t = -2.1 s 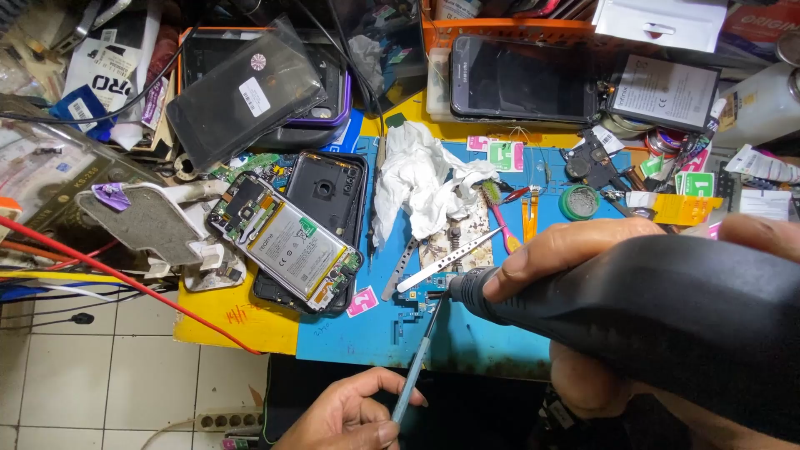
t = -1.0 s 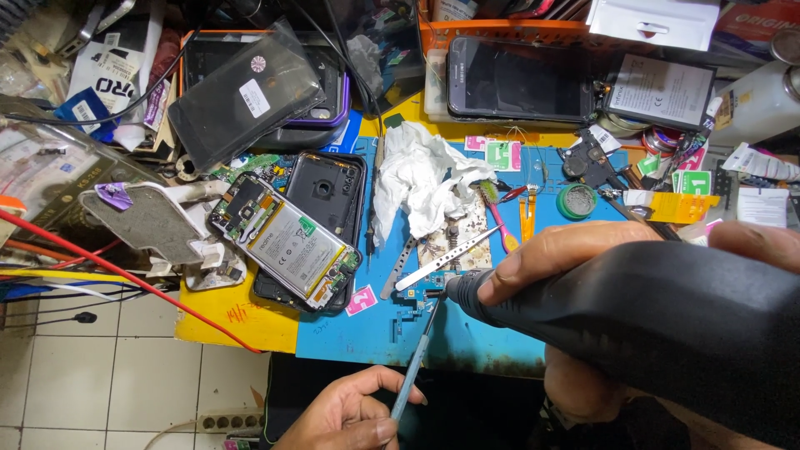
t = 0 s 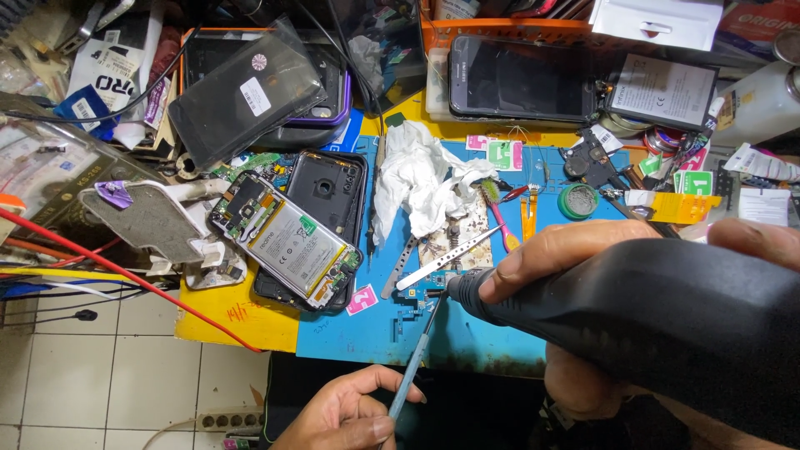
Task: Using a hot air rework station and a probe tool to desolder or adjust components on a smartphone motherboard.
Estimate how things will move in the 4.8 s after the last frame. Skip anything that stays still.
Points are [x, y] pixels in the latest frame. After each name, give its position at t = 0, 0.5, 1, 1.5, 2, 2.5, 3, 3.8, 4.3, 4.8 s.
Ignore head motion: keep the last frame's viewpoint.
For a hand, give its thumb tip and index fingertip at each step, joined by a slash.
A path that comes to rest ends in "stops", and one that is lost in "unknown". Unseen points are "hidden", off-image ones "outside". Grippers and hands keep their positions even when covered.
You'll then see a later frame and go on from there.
black hot air gun handpiece: [650, 310] [647, 307] [648, 306] [652, 309] [644, 313] [645, 309] [643, 311] [646, 307] [667, 300] [639, 293]
right hand: [578, 351]/[524, 284] [688, 231]/[518, 284] [544, 338]/[518, 277] [560, 331]/[520, 281] [645, 281]/[508, 299] [701, 230]/[509, 278] [686, 226]/[510, 284] [691, 222]/[515, 284] [638, 300]/[556, 259] [697, 197]/[511, 265]

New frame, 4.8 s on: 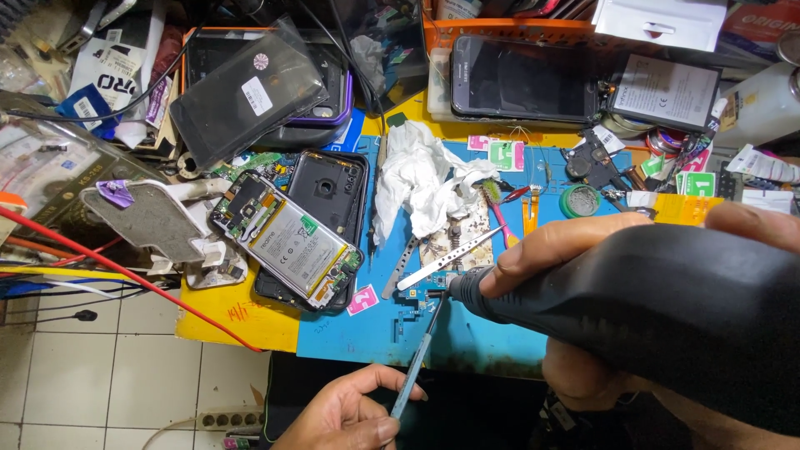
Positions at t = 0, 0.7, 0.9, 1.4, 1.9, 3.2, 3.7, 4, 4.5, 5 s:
black hot air gun handpiece: [645, 295] [655, 295] [659, 294] [661, 291] [664, 291] [691, 274] [674, 255] [678, 253] [678, 253] [683, 259]
blue-handled probe tool: [414, 369] [413, 369] [410, 367] [415, 369] [417, 369] [377, 330] [379, 317] [379, 315] [384, 314] [395, 313]
small metal shield cover: [453, 280] [453, 280] [453, 280] [453, 280] [453, 280] [453, 280] [453, 280] [453, 280] [453, 280] [476, 273]
left hand: [398, 416]/[422, 392] [402, 418]/[419, 390] [401, 417]/[417, 386] [406, 421]/[420, 387] [407, 417]/[423, 386] [353, 352]/[358, 324] [352, 336]/[358, 305] [352, 331]/[359, 304] [355, 334]/[363, 304] [371, 333]/[378, 305]
right hand: [704, 199]/[515, 266] [652, 301]/[532, 269] [713, 220]/[535, 250] [621, 272]/[535, 250] [632, 302]/[536, 245] [757, 372]/[615, 237] [639, 253]/[582, 227] [693, 214]/[578, 228] [669, 233]/[580, 226] [664, 243]/[588, 233]

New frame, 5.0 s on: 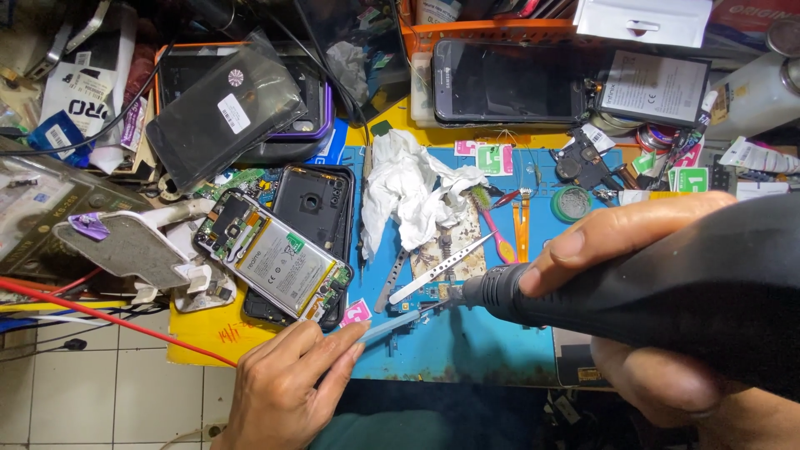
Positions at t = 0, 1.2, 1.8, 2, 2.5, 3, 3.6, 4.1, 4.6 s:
black hot air gun handpiece: [658, 285] [685, 377] [675, 316] [681, 290] [682, 269] [686, 269] [674, 273] [669, 275] [660, 275]
blue-handled probe tool: [381, 329] [370, 368] [352, 353] [353, 378] [355, 295] [402, 255] [412, 244] [423, 247] [437, 216]
small metal shield cover: [454, 294] [464, 343] stops
left hand: [358, 350]/[363, 321] [345, 391]/[348, 368] [327, 400]/[347, 374] outside/[345, 398] [328, 304]/[363, 285] [396, 251]/[414, 262] [406, 237]/[425, 245] [422, 245]/[443, 251] [440, 212]/[441, 218]
right hand: [636, 271]/[562, 254] outside/[692, 316] outside/[588, 245] [795, 413]/[615, 226] [742, 342]/[610, 215] [746, 349]/[593, 231] [720, 360]/[593, 235] [715, 367]/[586, 239] [700, 366]/[589, 242]

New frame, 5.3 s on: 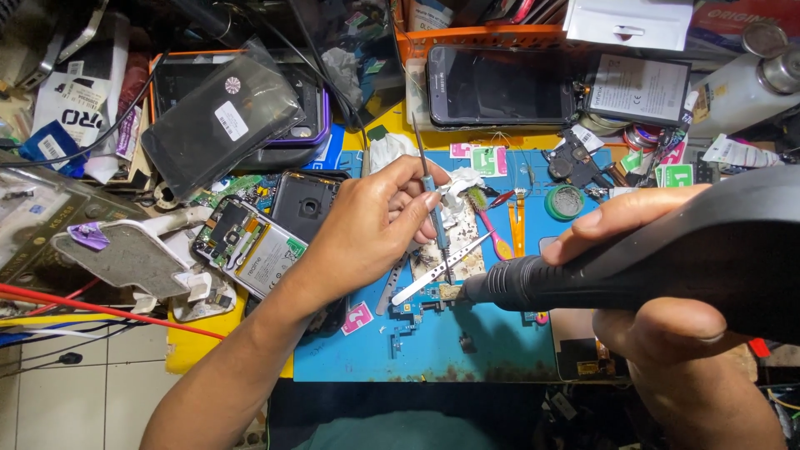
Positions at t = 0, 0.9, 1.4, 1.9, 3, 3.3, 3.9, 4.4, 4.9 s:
black hot air gun handpiece: [650, 261] [649, 316] [650, 318] [646, 317] [641, 321] [636, 299] [631, 327] [639, 357] [632, 326]
blue-handled probe tool: [435, 210] [454, 230] [457, 237] [454, 244] [456, 219] [446, 213] [440, 213] [382, 308] [379, 390]
left hand: [434, 195]/[447, 184] [452, 244]/[461, 221] [455, 254]/[462, 230] [456, 260]/[464, 239] [453, 221]/[474, 200] [443, 205]/[464, 185] [438, 210]/[452, 190] [389, 326]/[385, 295] outside/[369, 416]
right hand: [699, 336]/[583, 232] [715, 393]/[596, 270] [669, 330]/[606, 262] [698, 414]/[603, 256] [696, 360]/[593, 278] [692, 390]/[582, 259] [663, 383]/[591, 278] outside/[626, 308] [576, 319]/[573, 289]

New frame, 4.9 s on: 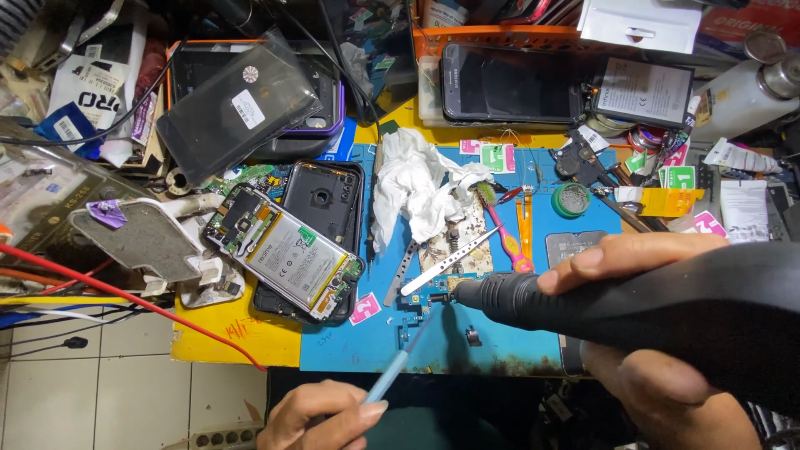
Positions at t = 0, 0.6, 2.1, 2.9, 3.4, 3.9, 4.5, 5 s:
black hot air gun handpiece: [648, 306] [629, 277] [640, 293] [641, 297] [644, 304] [651, 348] [648, 340] [644, 337]
blue-handled probe tool: [388, 378] [393, 378] [449, 393] [448, 389] [444, 386] [439, 384] stops
left hand: [367, 441]/[379, 401] [383, 437]/[400, 410] [452, 407]/[465, 407] [451, 403]/[462, 405] [447, 399]/[455, 400] [444, 394]/[439, 398] [442, 397]/[437, 402] [441, 389]/[449, 388]
right hand: [593, 300]/[589, 273] [601, 349]/[565, 239] [649, 375]/[589, 255] [652, 372]/[590, 258] [606, 322]/[558, 253] [668, 404]/[636, 296] [702, 345]/[629, 281] [702, 367]/[618, 273]

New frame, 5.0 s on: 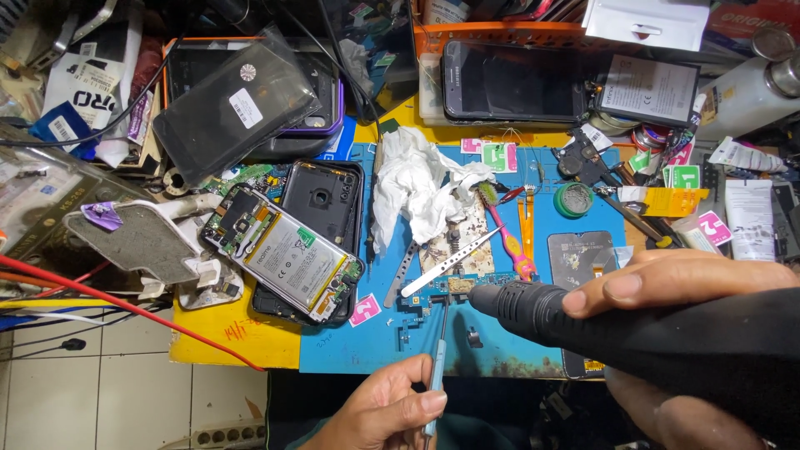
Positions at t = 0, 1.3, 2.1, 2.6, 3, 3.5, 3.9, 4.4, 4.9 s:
black hot air gun handpiece: [654, 340] [650, 333] [642, 320] [637, 328] [637, 324] [638, 321] [640, 322] [633, 314] [631, 318]
blue-handled probe tool: [436, 381] [428, 378] [439, 382] [442, 386] [428, 383] [424, 381] [413, 375] stops
left hand: [444, 389]/[452, 387] [435, 383]/[434, 390] [444, 390]/[445, 395] [448, 390]/[458, 400] [436, 391]/[442, 398] [432, 383]/[437, 398] [423, 377]/[429, 394] [425, 378]/[429, 394] [420, 380]/[421, 393]
right hand: [715, 372]/[627, 275] [725, 381]/[616, 283] [639, 341]/[580, 273] [596, 351]/[570, 276] [611, 357]/[573, 277] [620, 337]/[574, 270] [611, 336]/[574, 269] [620, 340]/[568, 270] [648, 349]/[567, 264]

